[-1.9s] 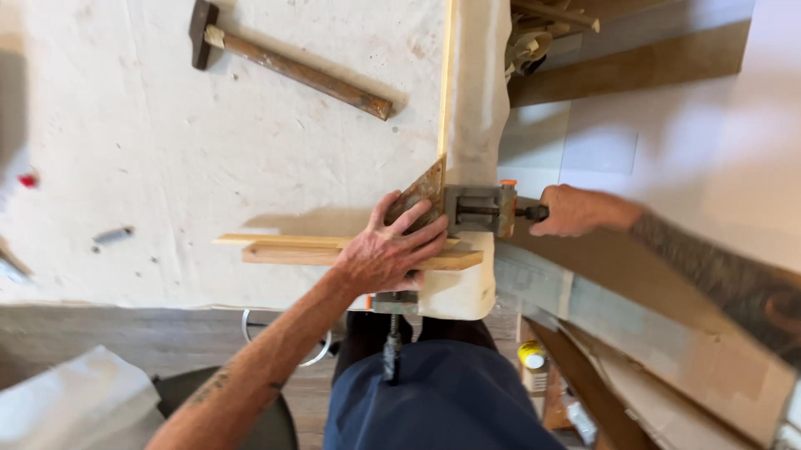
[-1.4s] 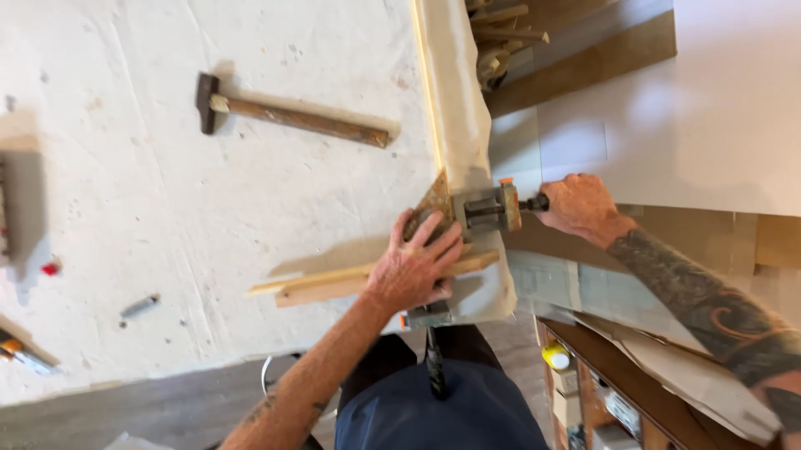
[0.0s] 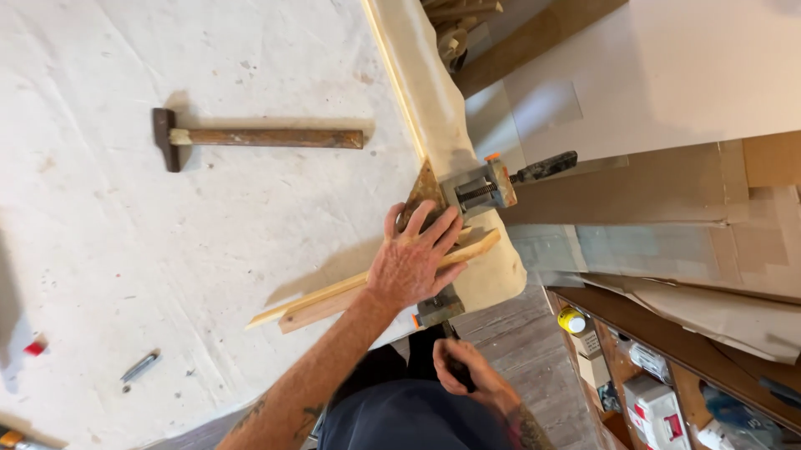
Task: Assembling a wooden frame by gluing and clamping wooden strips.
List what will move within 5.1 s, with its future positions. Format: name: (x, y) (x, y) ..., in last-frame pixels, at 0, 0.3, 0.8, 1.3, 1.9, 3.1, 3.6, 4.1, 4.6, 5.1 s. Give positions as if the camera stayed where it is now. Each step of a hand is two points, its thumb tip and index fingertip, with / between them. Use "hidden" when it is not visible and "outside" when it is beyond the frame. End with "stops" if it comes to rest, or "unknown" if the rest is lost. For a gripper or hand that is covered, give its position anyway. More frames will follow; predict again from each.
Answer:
long thin wooden strip: (397, 81) (397, 81) (397, 81) (397, 81) (397, 81) (419, 101) (405, 98) stops
black clamp screw handle: (548, 166) (548, 166) (548, 166) (548, 166) (541, 188) (568, 155) (547, 175) (545, 177) (551, 172) (553, 163)
black clamp screw handle: (461, 371) (468, 371) (466, 356) (463, 366) (463, 370) (463, 370) (463, 370) (463, 370) (463, 370) (456, 357)
left hand: (466, 267)/(459, 221) (469, 265)/(463, 218) (473, 257)/(463, 225) (477, 259)/(461, 238) (474, 260)/(459, 237) (474, 259)/(462, 232) (468, 262)/(456, 235) stops
right hand: (453, 341)/(442, 367) (458, 348)/(459, 373) (464, 327)/(459, 362) (459, 365)/(458, 362) (528, 204)/(549, 193) (406, 102)/(409, 115) (532, 186)/(538, 166) (529, 187)/(541, 173) (526, 189)/(543, 174) (455, 332)/(442, 365)

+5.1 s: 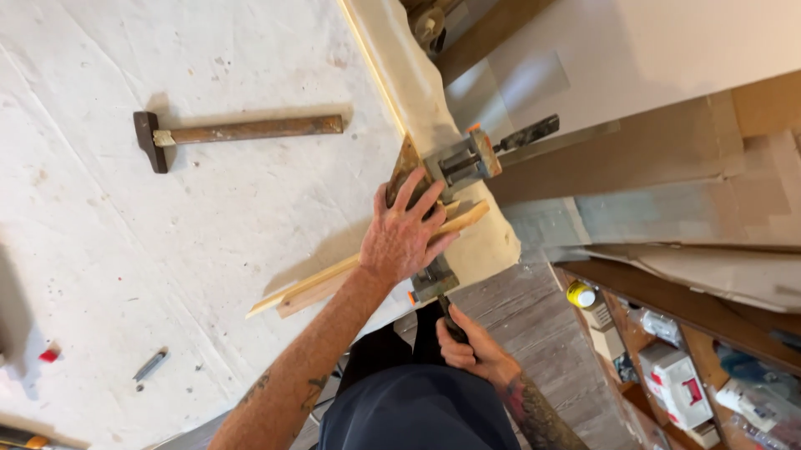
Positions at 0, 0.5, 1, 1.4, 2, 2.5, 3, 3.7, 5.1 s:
short thin wooden strip: (338, 269) (338, 269) (338, 269) (338, 269) (361, 271) stops
thick mitred wooden strip: (354, 275) (354, 275) (354, 275) (447, 230) (389, 273) (375, 286) stops
black clamp screw handle: (457, 333) (472, 337) (472, 332) (479, 326) (492, 315) (505, 304) stops
left hand: (456, 235)/(436, 215) (453, 234)/(437, 212) (446, 235)/(439, 211) (444, 236)/(443, 203) (356, 277)/(363, 266) stops
right hand: (453, 308)/(444, 342) (464, 295)/(494, 262) (474, 334)/(473, 334) (422, 270)/(473, 210) (431, 266)/(465, 211) (439, 253)/(443, 228) (447, 250)/(445, 229) (439, 258)/(440, 229) (438, 260)/(440, 229)

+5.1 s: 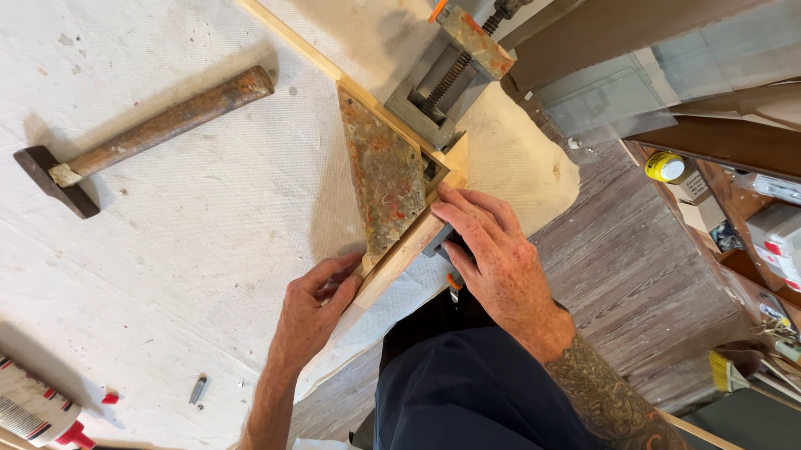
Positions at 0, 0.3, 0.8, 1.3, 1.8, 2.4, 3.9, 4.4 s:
black clamp screw handle: (549, 303) (549, 303) (549, 303) (549, 303) (549, 303) (538, 301) (521, 301) (521, 301)
right hand: (448, 239)/(438, 204) (447, 240)/(439, 204) (448, 241)/(439, 206) (453, 237)/(440, 205) (497, 292)/(522, 248) (526, 303)/(523, 274) (438, 171)/(484, 177) (543, 170)/(545, 167)

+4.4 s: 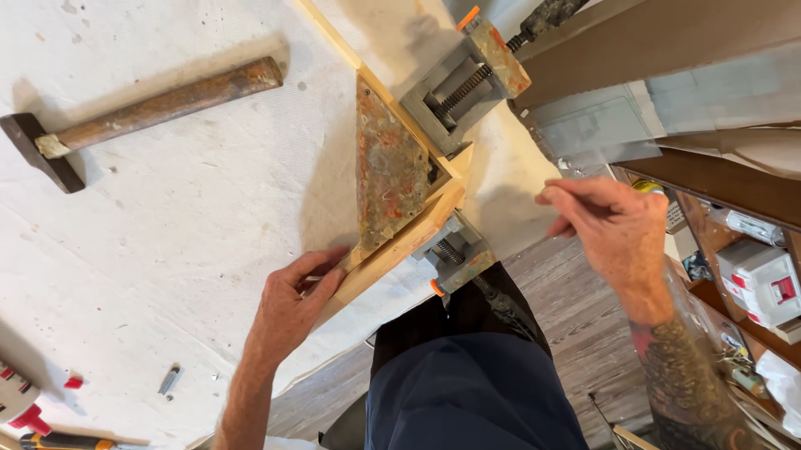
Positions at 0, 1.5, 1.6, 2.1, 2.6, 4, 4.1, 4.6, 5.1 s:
short thin wooden strip: (354, 259) (332, 268) stops
thick mitred wooden strip: (379, 264) (351, 280) stops
left hand: (344, 268)/(347, 247) (410, 194)/(405, 136) (414, 201)/(407, 142) (421, 214)/(416, 147) (420, 213)/(428, 156) (459, 228)/(457, 191) (464, 221)/(463, 183) (486, 148)/(522, 130) outside/(301, 253)
right hand: (544, 189)/(545, 187) (441, 175)/(467, 176) (442, 171)/(462, 170) (432, 186)/(471, 196) (500, 185)/(512, 165) (486, 244)/(516, 163) (523, 240)/(552, 166) (593, 294)/(598, 225) outside/(389, 396)

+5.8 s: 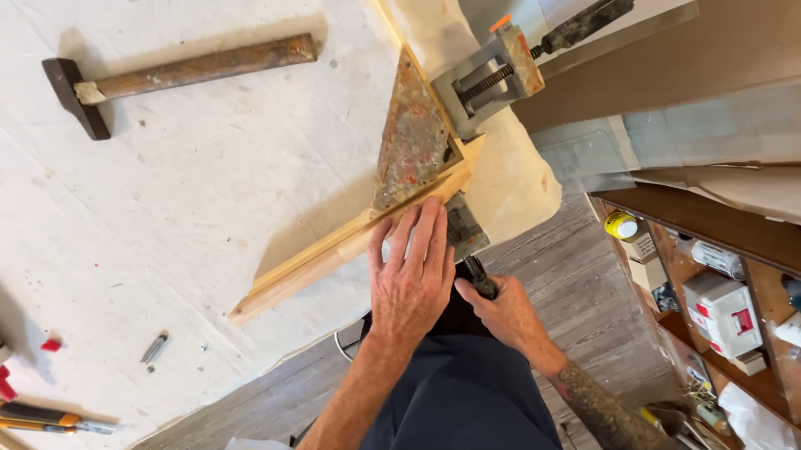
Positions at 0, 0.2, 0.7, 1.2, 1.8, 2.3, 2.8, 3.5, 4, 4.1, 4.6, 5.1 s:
thick mitred wooden strip: (350, 250) (354, 245) (354, 245) (345, 255) (355, 254) (345, 276) stops
black clamp screw handle: (588, 22) (588, 22) (588, 22) (588, 22) (588, 22) (588, 22) (588, 22) (561, 32) (567, 42) (569, 44) (577, 56) (577, 56)
black clamp screw handle: (486, 286) (486, 289) (490, 293) (499, 295) (489, 290) (492, 289) (489, 290) (504, 299) (491, 313) (503, 332) stops
tiny metal V-nail: hidden hidden hidden hidden hidden hidden hidden hidden (208, 374) (208, 374) (183, 445) outside
left hand: (445, 245)/(441, 208) (446, 239)/(443, 204) (446, 232)/(441, 206) (427, 229)/(435, 205) (467, 219)/(460, 187) (489, 179)/(470, 170) (501, 125)/(511, 102) (520, 274)/(510, 298) (510, 317)/(491, 287) (400, 336)/(390, 335) (215, 360)/(213, 358) outside
right hand: (455, 291)/(480, 314) (461, 297)/(484, 317) (461, 300)/(487, 313) (470, 294)/(493, 313) (456, 299)/(489, 317) (475, 299)/(483, 306) (472, 302)/(476, 304) (560, 71)/(581, 36) unknown

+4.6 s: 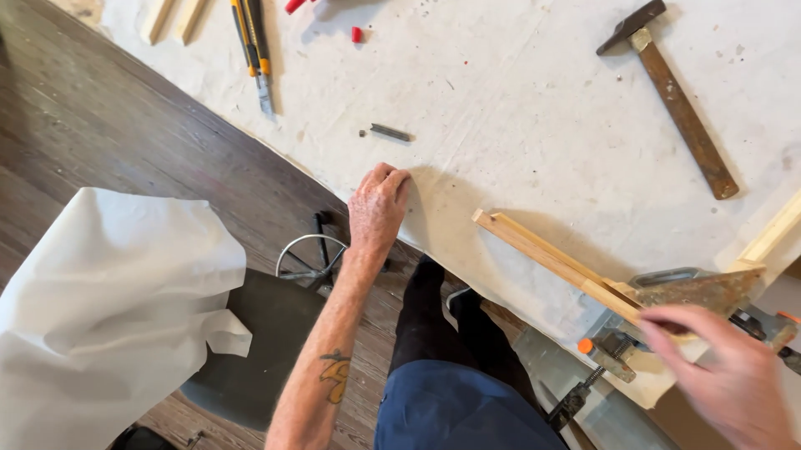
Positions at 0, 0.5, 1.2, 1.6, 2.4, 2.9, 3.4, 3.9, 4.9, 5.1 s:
wooden-handled hammer: (676, 103) (676, 103) (676, 103) (676, 103) (676, 103) (725, 199) (779, 305) (743, 307) (756, 322) (785, 382)
tiny metal V-nail: (443, 219) (495, 283) (485, 287) (489, 270) (632, 318) hidden hidden hidden hidden hidden
left hand: (408, 181)/(406, 177) (489, 289)/(496, 284) (482, 280)/(489, 291) (494, 284)/(490, 289) (608, 316)/(601, 321) (698, 350)/(699, 346) (689, 335)/(680, 339) stops
right hand: (644, 341)/(642, 314) (496, 297)/(501, 280) (518, 328)/(515, 325) (507, 288)/(493, 270) (687, 167)/(726, 130) unknown

